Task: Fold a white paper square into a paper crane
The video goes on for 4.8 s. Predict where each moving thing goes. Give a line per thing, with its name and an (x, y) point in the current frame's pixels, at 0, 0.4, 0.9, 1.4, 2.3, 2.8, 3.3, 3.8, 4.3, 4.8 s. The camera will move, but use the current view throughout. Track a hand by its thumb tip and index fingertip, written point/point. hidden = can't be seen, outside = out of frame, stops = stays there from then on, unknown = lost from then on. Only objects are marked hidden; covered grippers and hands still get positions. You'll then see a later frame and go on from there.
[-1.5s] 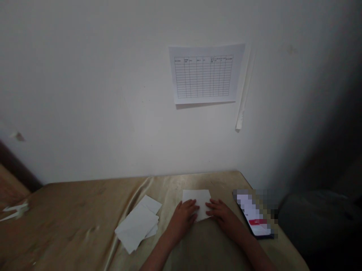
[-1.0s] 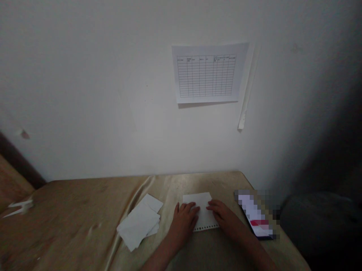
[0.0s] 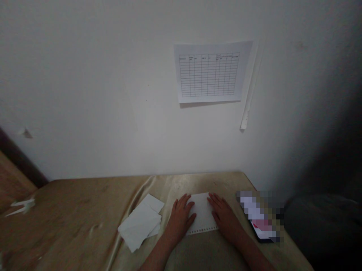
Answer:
left hand: (192, 215)/(194, 204) (195, 243)/(197, 212) (193, 220)/(192, 217) (192, 213)/(193, 200) (192, 215)/(195, 211) (190, 215)/(195, 209) (191, 214)/(195, 209) (190, 215)/(192, 209) stops
right hand: (214, 212)/(207, 199) (211, 230)/(207, 212) (212, 219)/(211, 213) (213, 207)/(216, 211) (213, 208)/(212, 207) (212, 211)/(211, 206) (212, 212)/(208, 206) (211, 212)/(204, 205) stops

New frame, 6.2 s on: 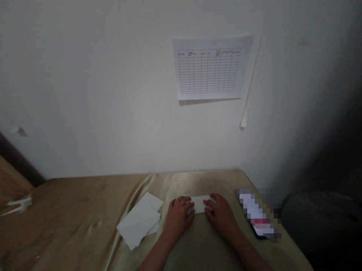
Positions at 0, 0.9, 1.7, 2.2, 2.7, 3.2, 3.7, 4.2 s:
left hand: (192, 211)/(195, 206) (189, 215)/(193, 205) (184, 215)/(190, 206) (190, 217)/(191, 206) (193, 204)/(199, 197) (199, 206)/(199, 194) (198, 206)/(197, 193) (191, 207)/(194, 195)
right hand: (208, 209)/(205, 202) (208, 211)/(205, 199) (222, 211)/(210, 202) (214, 210)/(210, 201) (208, 207)/(207, 196) (206, 205)/(206, 192) (207, 204)/(207, 191) (213, 204)/(207, 191)

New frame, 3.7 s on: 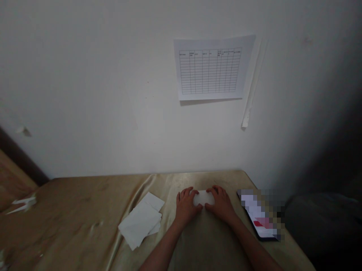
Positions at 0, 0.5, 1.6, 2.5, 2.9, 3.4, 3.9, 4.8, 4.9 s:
left hand: (199, 206)/(198, 194) (192, 208)/(195, 195) (197, 207)/(193, 197) (192, 207)/(191, 197) (185, 208)/(190, 197) (185, 205)/(191, 198) (186, 206)/(188, 190) stops
right hand: (208, 205)/(208, 192) (214, 205)/(208, 192) (207, 204)/(208, 190) (211, 206)/(206, 189) (218, 205)/(209, 189) (217, 200)/(211, 190) (214, 203)/(213, 189) stops

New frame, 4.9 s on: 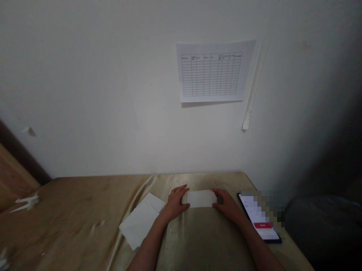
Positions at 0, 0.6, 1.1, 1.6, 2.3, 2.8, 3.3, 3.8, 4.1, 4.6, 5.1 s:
white perforated paper square: (201, 198) (202, 199) (203, 209) (200, 200) (199, 201) (199, 199) stops
left hand: (187, 206)/(189, 189) (190, 198)/(191, 199) (191, 212)/(196, 201) (194, 211)/(195, 197) (197, 223)/(198, 200) (198, 213)/(199, 202) (196, 205)/(197, 199) (193, 205)/(197, 201) (193, 204)/(196, 201) stops
right hand: (215, 205)/(212, 191) (213, 200)/(212, 203) (213, 214)/(209, 201) (213, 206)/(209, 198) (214, 209)/(204, 202) (209, 221)/(205, 205) (214, 199)/(212, 201) (214, 197)/(213, 191) (212, 201)/(213, 197) stops

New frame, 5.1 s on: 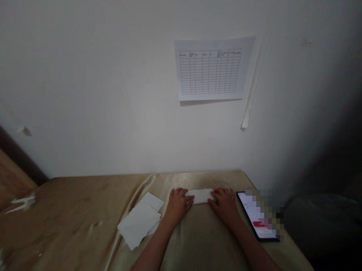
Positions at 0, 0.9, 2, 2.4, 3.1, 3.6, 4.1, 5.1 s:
left hand: (192, 202)/(194, 197) (193, 202)/(197, 197) (198, 203)/(196, 194) (198, 204)/(196, 194) (187, 205)/(189, 196) (187, 205)/(186, 192) (187, 204)/(185, 193) (187, 202)/(188, 195)
right hand: (211, 199)/(210, 194) (211, 199)/(211, 195) (207, 201)/(207, 194) (205, 203)/(208, 194) (209, 203)/(208, 193) (210, 203)/(210, 191) (214, 197)/(212, 187) (214, 195)/(211, 187)

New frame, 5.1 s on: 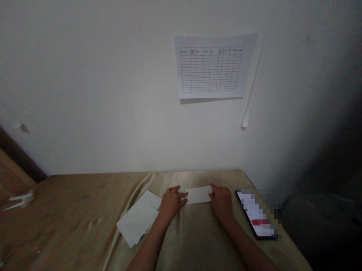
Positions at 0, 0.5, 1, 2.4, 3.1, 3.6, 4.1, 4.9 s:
left hand: (185, 200)/(187, 194) (185, 197)/(187, 194) (186, 203)/(187, 193) (187, 204)/(187, 193) (187, 204)/(187, 193) (186, 204)/(188, 192) (195, 203)/(195, 194) (196, 203)/(198, 192)
right hand: (213, 194)/(210, 186) (213, 194)/(210, 186) (212, 195)/(208, 185) (206, 203)/(207, 186) (218, 201)/(213, 188) (219, 197)/(214, 190) (207, 201)/(213, 190) (212, 197)/(215, 195)

